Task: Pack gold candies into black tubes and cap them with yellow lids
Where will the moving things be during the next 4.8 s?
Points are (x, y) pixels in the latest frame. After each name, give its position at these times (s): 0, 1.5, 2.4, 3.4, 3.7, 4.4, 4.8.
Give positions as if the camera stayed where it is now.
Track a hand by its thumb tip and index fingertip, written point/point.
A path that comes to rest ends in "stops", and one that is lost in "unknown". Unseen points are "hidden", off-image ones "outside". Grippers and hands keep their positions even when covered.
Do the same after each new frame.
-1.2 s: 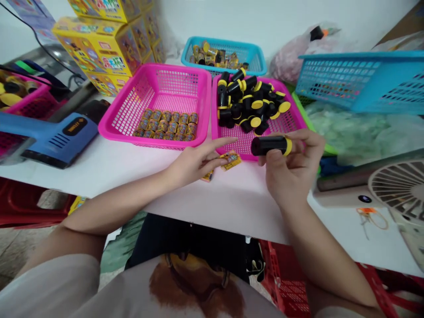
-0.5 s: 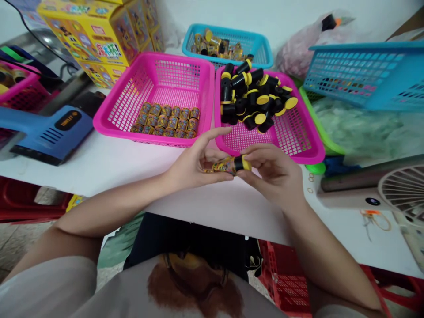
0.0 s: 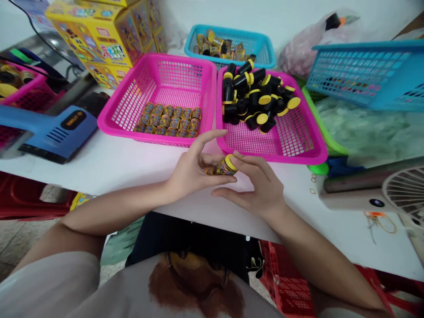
black tube with yellow lid: (227, 165) (228, 170) (217, 176) (198, 91) (198, 94) (197, 106) (197, 106)
gold printed label sleeve: (223, 167) (223, 171) (215, 179) (198, 92) (198, 95) (197, 106) (197, 106)
black tube with yellow lid: hidden hidden hidden hidden (263, 127) (270, 136) (284, 129)
left hand: (239, 183)/(225, 134) (228, 174)/(233, 141) (241, 194)/(237, 139) (204, 91)/(203, 90) (206, 101)/(208, 98) (200, 180)/(215, 177) (213, 170)/(226, 165)
right hand: (218, 184)/(228, 161) (227, 179)/(230, 163) (218, 193)/(217, 180) (255, 130)/(253, 120) (257, 132)/(254, 126) (268, 137)/(264, 130) (275, 138)/(285, 118)

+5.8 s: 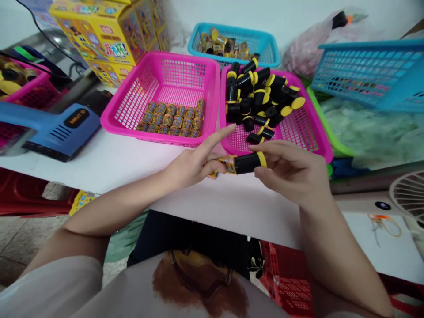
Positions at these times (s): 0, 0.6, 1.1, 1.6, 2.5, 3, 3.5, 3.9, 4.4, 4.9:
black tube with yellow lid: (250, 163) (229, 165) (228, 166) (217, 177) (206, 118) (197, 109) (189, 101) stops
gold printed label sleeve: (227, 164) (216, 166) (224, 169) (214, 179) (200, 120) (194, 110) (189, 101) stops
black tube with yellow lid: (255, 139) (255, 139) (255, 139) (255, 139) (255, 139) (255, 139) (266, 135) (262, 141) (266, 152) (243, 168)
gold printed label sleeve: hidden hidden hidden hidden hidden hidden hidden (214, 166) (231, 160) (224, 168)
stack of flat gold label sleeves: (213, 175) (213, 175) (213, 175) (213, 175) (213, 175) (213, 175) (214, 172) (215, 170) (206, 163) (206, 163)
left hand: (228, 168)/(233, 130) (232, 184)/(228, 125) (235, 184)/(227, 131) (238, 196)/(225, 164) (219, 131)/(212, 119) (197, 101)/(193, 101) unknown
right hand: (250, 169)/(247, 150) (233, 177)/(238, 152) (222, 181)/(227, 163) (216, 190)/(211, 182) (253, 136)/(263, 119) (251, 148)/(251, 137) (261, 144)/(265, 129) (261, 149)/(269, 130) (270, 158)/(275, 136) (245, 180)/(247, 157)

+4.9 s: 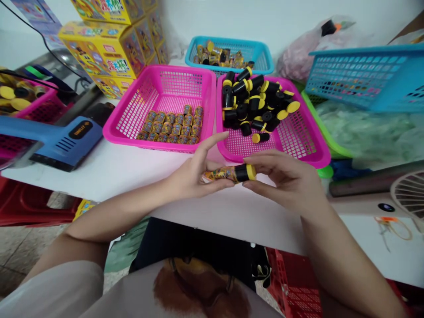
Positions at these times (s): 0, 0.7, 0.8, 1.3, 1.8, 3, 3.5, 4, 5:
black tube with yellow lid: (241, 173) (226, 176) (221, 175) (217, 184) (217, 184) (221, 180) (180, 93) (180, 98) (180, 111)
gold printed label sleeve: (222, 174) (224, 181) (219, 179) (213, 188) (212, 188) (214, 184) (180, 95) (180, 99) (180, 111)
black tube with yellow lid: (260, 138) (260, 138) (260, 138) (260, 138) (260, 138) (260, 138) (261, 135) (268, 138) (271, 146)
left hand: (233, 188)/(231, 134) (241, 194)/(234, 161) (240, 193)/(232, 159) (238, 202)/(234, 162) (241, 204)/(235, 162) (240, 201)/(235, 164) (189, 94)/(188, 94) (192, 98)/(187, 87) (214, 174)/(226, 171)
right hand: (242, 186)/(242, 162) (221, 192)/(224, 174) (219, 193)/(223, 175) (221, 207)/(214, 191) (224, 195)/(215, 197) (224, 199)/(218, 189) (263, 143)/(260, 142) (267, 143)/(262, 139) (266, 150)/(273, 133)

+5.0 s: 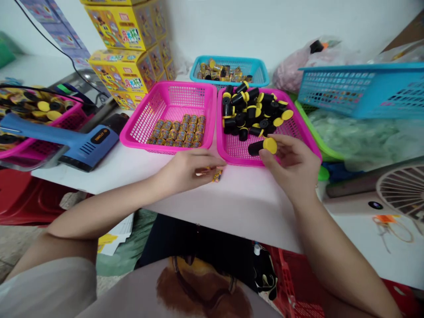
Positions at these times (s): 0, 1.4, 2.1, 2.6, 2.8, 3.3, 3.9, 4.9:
black tube with yellow lid: (262, 148) (238, 166) (227, 181) (219, 172) (217, 177) (220, 174) (224, 180) (215, 178)
gold printed label sleeve: (211, 171) (221, 174) (222, 188) (218, 178) (216, 181) (220, 178) (220, 183) (213, 181)
left hand: (215, 173)/(225, 170) (222, 186)/(229, 150) (229, 192)/(224, 140) (237, 187)/(235, 155) (237, 193)/(238, 160) (233, 187)/(229, 155) (225, 183)/(228, 152) (232, 193)/(234, 152)
right hand: (260, 151)/(266, 137) (248, 167)/(241, 157) (233, 185)/(224, 172) (223, 188)/(218, 170) (218, 193)/(219, 177) (221, 187)/(218, 168) (224, 190)/(226, 176) (217, 195)/(212, 180)

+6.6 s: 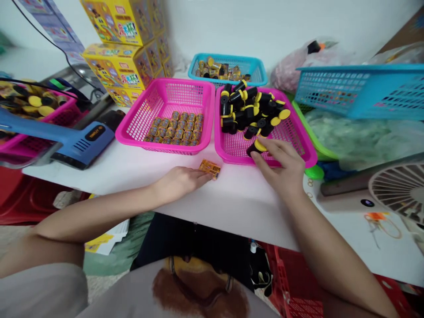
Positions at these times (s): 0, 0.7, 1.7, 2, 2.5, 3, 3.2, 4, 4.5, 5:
black tube with yellow lid: (256, 148) (263, 153) (238, 170) (229, 177) (232, 176) (218, 188) (219, 180) (198, 138) hidden hidden
gold printed label sleeve: (210, 168) (221, 170) (227, 178) (221, 185) (227, 182) (215, 190) (217, 182) (195, 140) hidden hidden
black tube with yellow lid: hidden hidden hidden hidden hidden hidden hidden hidden (228, 125) (254, 132)
left hand: (200, 176)/(211, 176) (227, 174)/(230, 169) (231, 183)/(238, 160) (230, 190)/(228, 156) (235, 185)/(223, 152) unknown
right hand: (253, 154)/(254, 140) (257, 162)/(273, 135) (237, 176)/(236, 149) (234, 181)/(226, 157) (220, 191)/(231, 159) (214, 203)/(214, 192) (217, 194)/(216, 187) (234, 150)/(236, 133) (226, 132)/(221, 121) (247, 137)/(251, 127)

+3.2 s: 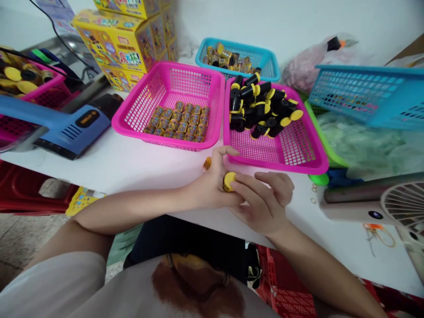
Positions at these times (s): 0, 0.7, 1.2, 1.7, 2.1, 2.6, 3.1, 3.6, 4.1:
black tube with yellow lid: (229, 182) (208, 134) hidden hidden hidden hidden hidden hidden hidden
gold printed label sleeve: (225, 185) (204, 137) hidden hidden hidden hidden hidden hidden hidden
black tube with yellow lid: hidden hidden (235, 121) (267, 132) (277, 148) (281, 152) (270, 158) (242, 168) (238, 168)
gold printed label sleeve: hidden hidden hidden hidden (216, 166) (242, 179) (240, 165) (229, 170) (231, 169)
stack of flat gold label sleeves: (208, 163) (208, 163) (208, 163) (208, 163) (217, 167) (229, 170) (243, 172) hidden hidden
left hand: (245, 202)/(239, 163) (218, 147)/(212, 135) unknown
right hand: (224, 196)/(226, 190) (245, 150)/(249, 132) (233, 128)/(228, 116) (260, 137)/(264, 126) (269, 150)/(278, 136) (275, 156)/(284, 141) (276, 160)/(256, 152) (247, 176)/(239, 149) (243, 172)/(251, 173)

